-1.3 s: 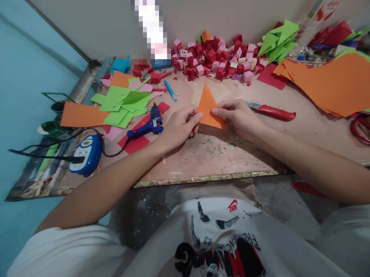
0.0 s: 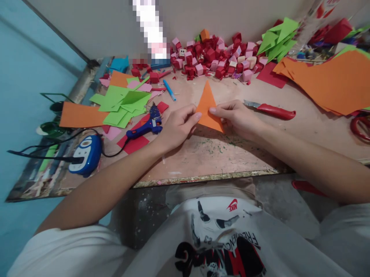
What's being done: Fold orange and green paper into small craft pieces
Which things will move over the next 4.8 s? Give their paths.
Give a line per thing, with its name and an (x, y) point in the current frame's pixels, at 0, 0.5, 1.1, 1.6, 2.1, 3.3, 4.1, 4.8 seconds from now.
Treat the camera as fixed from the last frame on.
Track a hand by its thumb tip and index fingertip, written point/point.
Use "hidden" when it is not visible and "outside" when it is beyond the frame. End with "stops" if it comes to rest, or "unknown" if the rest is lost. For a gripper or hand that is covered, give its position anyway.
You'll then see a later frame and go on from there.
small orange folding paper: (207, 109) (200, 100) (190, 93) (197, 103) (197, 97) (203, 100) (205, 112) (204, 123)
left hand: (203, 114)/(193, 125) (197, 102)/(187, 115) (185, 89)/(177, 107) (201, 99)/(192, 112) (198, 103)/(191, 109) (198, 114)/(202, 115) (205, 106)/(193, 110) (207, 110)/(198, 125)
right hand: (204, 107)/(212, 119) (201, 111)/(207, 120) (202, 120)/(199, 107) (201, 126)/(200, 96) (205, 111)/(201, 101) (211, 94)/(206, 108) (206, 112)/(206, 111) (200, 120)/(208, 123)

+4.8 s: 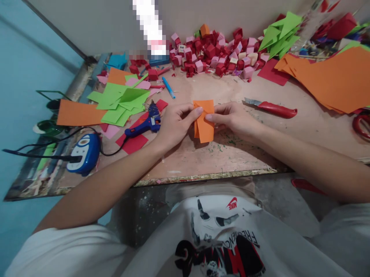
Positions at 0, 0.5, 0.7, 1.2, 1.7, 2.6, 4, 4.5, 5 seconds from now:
small orange folding paper: (204, 121) (205, 121) (205, 121) (205, 122) (206, 124) (202, 120) (206, 108) (206, 106) (204, 125)
left hand: (206, 108)/(198, 123) (208, 106)/(198, 121) (207, 105)/(197, 123) (206, 105)/(198, 122) (206, 108)/(196, 124) (205, 102)/(194, 121) (203, 114)/(202, 117) (198, 100)/(195, 103) (209, 112)/(206, 121)
right hand: (199, 118)/(208, 121) (201, 118)/(207, 123) (200, 119)/(209, 124) (200, 123)/(208, 126) (201, 110)/(204, 123) (199, 115)/(205, 129) (215, 85)/(213, 113) (207, 102)/(213, 111) (201, 115)/(212, 128)

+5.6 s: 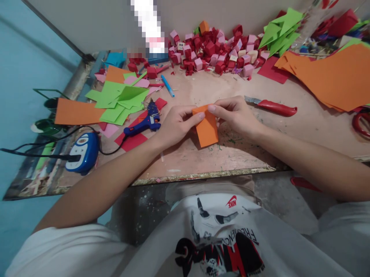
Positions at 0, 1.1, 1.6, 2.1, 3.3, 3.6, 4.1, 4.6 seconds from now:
small orange folding paper: (206, 126) (191, 112) (214, 111) (208, 116) (204, 106) (200, 109) stops
left hand: (210, 115)/(204, 124) (182, 83)/(176, 99) (200, 112)/(198, 109) (214, 130)/(212, 106) (202, 111)/(202, 103) (202, 111)/(200, 101) (202, 106)/(191, 102) (202, 108)/(193, 102)
right hand: (202, 108)/(209, 120) (201, 114)/(211, 126) (211, 93)/(221, 103) (207, 92)/(213, 106) (213, 101)/(221, 102) (206, 108)/(206, 102) (208, 104)/(210, 104) (208, 107)/(208, 106)

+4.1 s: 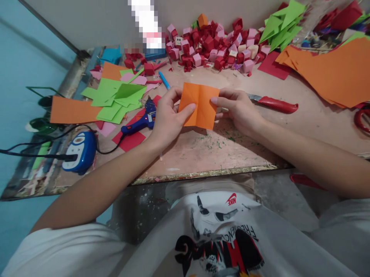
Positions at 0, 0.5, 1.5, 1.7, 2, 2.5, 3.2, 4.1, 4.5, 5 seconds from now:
small orange folding paper: (199, 105) (200, 107) (203, 108) (203, 109) (206, 122) (204, 108) (206, 115) stops
left hand: (201, 103)/(190, 99) (201, 105)/(192, 99) (193, 102)/(193, 98) (194, 102)/(193, 102) (200, 108)/(203, 104) (186, 88)/(193, 102) (205, 109)/(199, 121) (205, 103)/(197, 121) (206, 102)/(197, 121) (206, 109)/(198, 123)
right hand: (207, 101)/(209, 101) (207, 104)/(207, 103) (211, 83)/(207, 103) (210, 86)/(205, 104) (200, 108)/(206, 120) (200, 108)/(205, 113) (197, 121)/(204, 122) stops

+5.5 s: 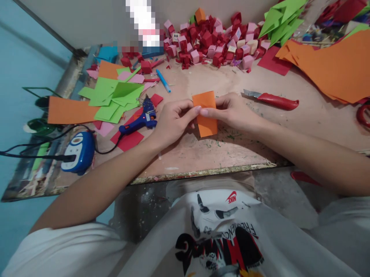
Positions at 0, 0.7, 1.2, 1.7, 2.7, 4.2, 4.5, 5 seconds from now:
small orange folding paper: (206, 114) (207, 117) (207, 116) (209, 133) (175, 90) (198, 108) (198, 110) (201, 102)
left hand: (206, 106)/(196, 121) (209, 110)/(198, 123) (211, 107)/(197, 121) (209, 113)/(203, 116) (159, 74)/(161, 82) (209, 111)/(195, 115) (211, 117)/(195, 117) (195, 102)/(186, 99)
right hand: (195, 113)/(200, 119) (202, 94)/(209, 110) (201, 94)/(207, 110) (194, 120)/(214, 129) (196, 105)/(205, 121) (199, 106)/(202, 105) (197, 105)/(200, 113) (204, 106)/(204, 104)

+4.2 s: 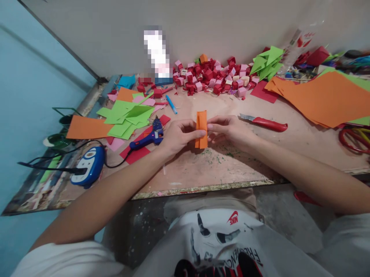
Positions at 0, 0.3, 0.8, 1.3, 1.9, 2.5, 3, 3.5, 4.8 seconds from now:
small orange folding paper: (201, 129) (202, 131) (204, 125) (205, 127) (203, 127) (189, 111) (192, 116) (199, 120) (199, 126)
left hand: (211, 133)/(199, 134) (212, 138)/(199, 137) (200, 124)/(191, 122) (203, 127)/(201, 119) (203, 127)/(200, 121) (189, 112)/(185, 110) (195, 115)/(190, 109) (202, 125)/(198, 121) (209, 132)/(197, 126)
right hand: (202, 128)/(205, 127) (201, 128)/(203, 134) (207, 128)/(207, 126) (208, 129)/(208, 126) (208, 127)/(207, 125) (208, 128)/(202, 124) (205, 125)/(202, 127) (205, 127)/(205, 130) (199, 136)/(205, 141)

